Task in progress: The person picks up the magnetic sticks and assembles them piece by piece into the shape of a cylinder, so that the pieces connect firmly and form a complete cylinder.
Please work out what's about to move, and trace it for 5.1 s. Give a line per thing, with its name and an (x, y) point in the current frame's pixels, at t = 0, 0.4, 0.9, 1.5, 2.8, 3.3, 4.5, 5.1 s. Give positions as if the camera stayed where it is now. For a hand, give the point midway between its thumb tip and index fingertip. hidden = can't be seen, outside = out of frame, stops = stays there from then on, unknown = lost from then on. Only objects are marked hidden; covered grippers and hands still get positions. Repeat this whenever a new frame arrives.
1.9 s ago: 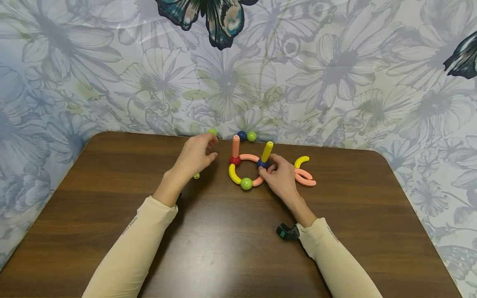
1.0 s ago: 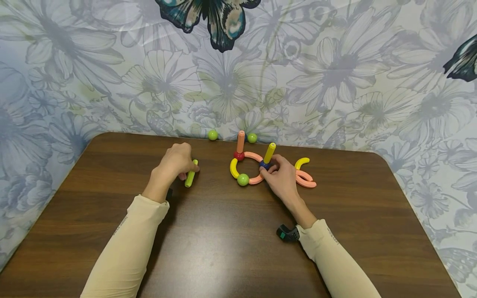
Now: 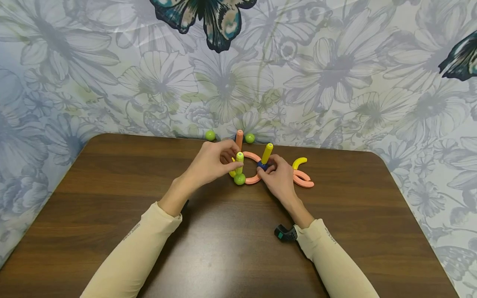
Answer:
green straight magnetic stick: (239, 163) (241, 168) (253, 169) stops
green magnetic ball: (210, 136) (210, 136) (210, 136) (210, 136) (213, 139) (235, 124) (244, 129) (244, 129)
left hand: (235, 161) (236, 168) (230, 171) (208, 146) (209, 138) (231, 124) (225, 137) (233, 140)

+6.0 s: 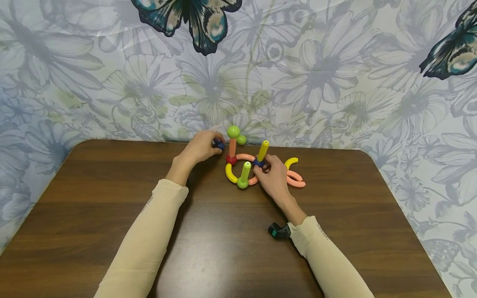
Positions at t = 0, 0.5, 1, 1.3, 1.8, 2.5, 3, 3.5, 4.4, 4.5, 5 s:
green magnetic ball: (233, 132) (233, 132) (233, 132) (233, 132) (233, 132) (233, 132) (233, 132) (233, 132) (223, 135) (222, 135) (220, 140)
blue magnetic ball: (218, 144) (209, 119) (245, 150) (249, 157) (248, 158) (248, 157) (248, 156) (248, 156) (250, 154) stops
left hand: (217, 146) (208, 119) (243, 153) (247, 160) (246, 161) (245, 158) (219, 130) (223, 158) (219, 163) stops

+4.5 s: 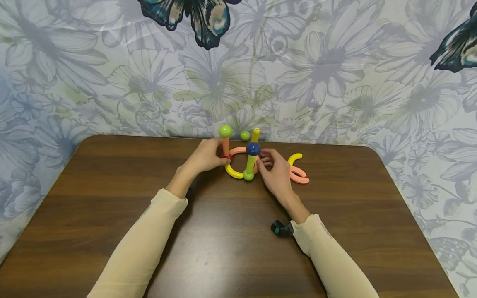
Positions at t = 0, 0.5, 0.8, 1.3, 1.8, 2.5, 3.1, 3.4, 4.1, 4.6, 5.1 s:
green straight magnetic stick: (250, 164) (253, 162) (253, 163) (258, 161) (256, 163) (256, 163) (256, 163) (256, 163) (256, 163) (252, 165) (246, 173)
green magnetic ball: (225, 131) (223, 135) (221, 141) (224, 147) (224, 147) (224, 147) (224, 147) (224, 147) (224, 147) (222, 143) (219, 142)
blue magnetic ball: (253, 149) (255, 147) (256, 147) (260, 146) (260, 148) (260, 148) (260, 148) (260, 148) (260, 148) (257, 151) (249, 159)
pink curved magnetic stick: (298, 179) (298, 179) (296, 178) (294, 178) (291, 178) (248, 161) (238, 157) (240, 156) (243, 155) (239, 154) (229, 157)
left hand: (222, 159) (221, 162) (220, 166) (223, 170) (223, 170) (223, 170) (224, 171) (223, 171) (223, 170) (220, 167) (218, 166)
right hand: (253, 156) (259, 163) (274, 169) (287, 179) (282, 177) (240, 161) (231, 157) (232, 156) (240, 150) (265, 139) (259, 149)

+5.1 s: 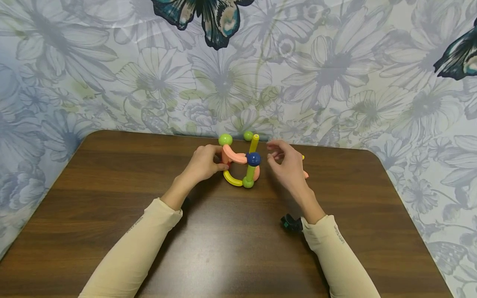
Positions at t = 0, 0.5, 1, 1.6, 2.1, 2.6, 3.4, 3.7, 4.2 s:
green straight magnetic stick: (250, 172) (241, 175) (237, 176) stops
blue magnetic ball: (253, 159) (243, 162) (239, 163) stops
green magnetic ball: (248, 136) (248, 136) (247, 135) (251, 133) (263, 133) (254, 139) stops
pink curved magnetic stick: (233, 156) (225, 155) (222, 156) stops
pink curved magnetic stick: (306, 174) (306, 174) (306, 174) (306, 174) hidden hidden hidden hidden (295, 170)
right hand: (263, 149) (256, 138) (242, 133) (246, 132) (259, 133) (251, 139) (252, 137) (263, 135) (291, 159)

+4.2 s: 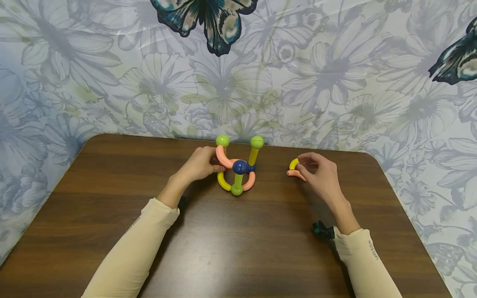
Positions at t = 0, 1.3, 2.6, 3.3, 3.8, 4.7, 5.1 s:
magnetic ring structure with upright sticks: (238, 166) (238, 166) (237, 166) (238, 167) (238, 165) (237, 162) (244, 157)
green straight magnetic stick: (238, 180) (238, 180) (238, 180) (238, 180) (238, 180) (228, 175) (232, 167)
green magnetic ball: (222, 142) (222, 142) (222, 142) (222, 142) (222, 142) (225, 134) (236, 127)
blue magnetic ball: (240, 167) (240, 167) (240, 167) (240, 167) (240, 167) (228, 161) (233, 152)
pink curved magnetic stick: (223, 159) (223, 159) (223, 159) (223, 159) (223, 159) (217, 148) (226, 138)
pink curved magnetic stick: (296, 173) (285, 176) (256, 160) (257, 160) (256, 157) (247, 160) (252, 154)
right hand: (291, 162) (278, 177) (249, 155) (251, 154) (251, 158) (245, 169) (250, 167)

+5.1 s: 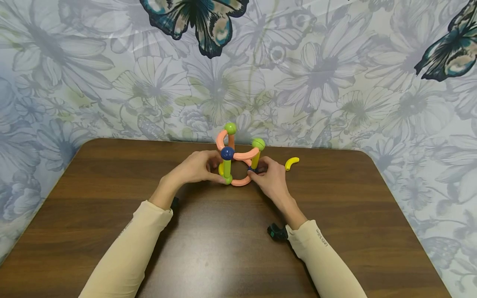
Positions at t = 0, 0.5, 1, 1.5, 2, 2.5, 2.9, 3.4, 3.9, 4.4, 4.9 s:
green straight magnetic stick: (227, 168) (220, 158) (219, 156) stops
green magnetic ball: (230, 128) (240, 125) (241, 125) (243, 126) (243, 126) (243, 126) (243, 126) (243, 126) (243, 126) (243, 126) (249, 133)
blue magnetic ball: (227, 153) (219, 143) (218, 140) (219, 141) (219, 141) (219, 141) (219, 141) (219, 141) (219, 141) (219, 141) (218, 134)
green magnetic ball: (258, 144) (252, 151) (251, 150) (251, 152) (251, 152) (251, 152) (251, 152) (251, 152) (251, 152) (251, 152) (236, 156)
pink curved magnetic stick: (221, 139) (225, 130) (226, 127) (227, 128) (227, 128) (227, 128) (227, 128) (227, 128) (227, 128) (227, 128) (233, 129)
pink curved magnetic stick: (247, 155) (234, 153) (232, 152) (232, 152) (232, 152) (232, 152) (232, 152) (232, 152) (232, 152) (232, 152) (219, 149)
yellow curved magnetic stick: (291, 161) (291, 161) (289, 162) (289, 157) (276, 148) (264, 138) (260, 139) (255, 138) (254, 138) (255, 139) (251, 149)
left hand: (218, 173) (217, 165) (217, 164) (218, 164) (218, 163) (218, 162) (217, 163) (216, 166) (216, 166) (216, 165) (210, 157)
right hand: (245, 168) (245, 176) (290, 156) (282, 160) (270, 144) (258, 132) (255, 134) (249, 133) (248, 134) (240, 150) (237, 158)

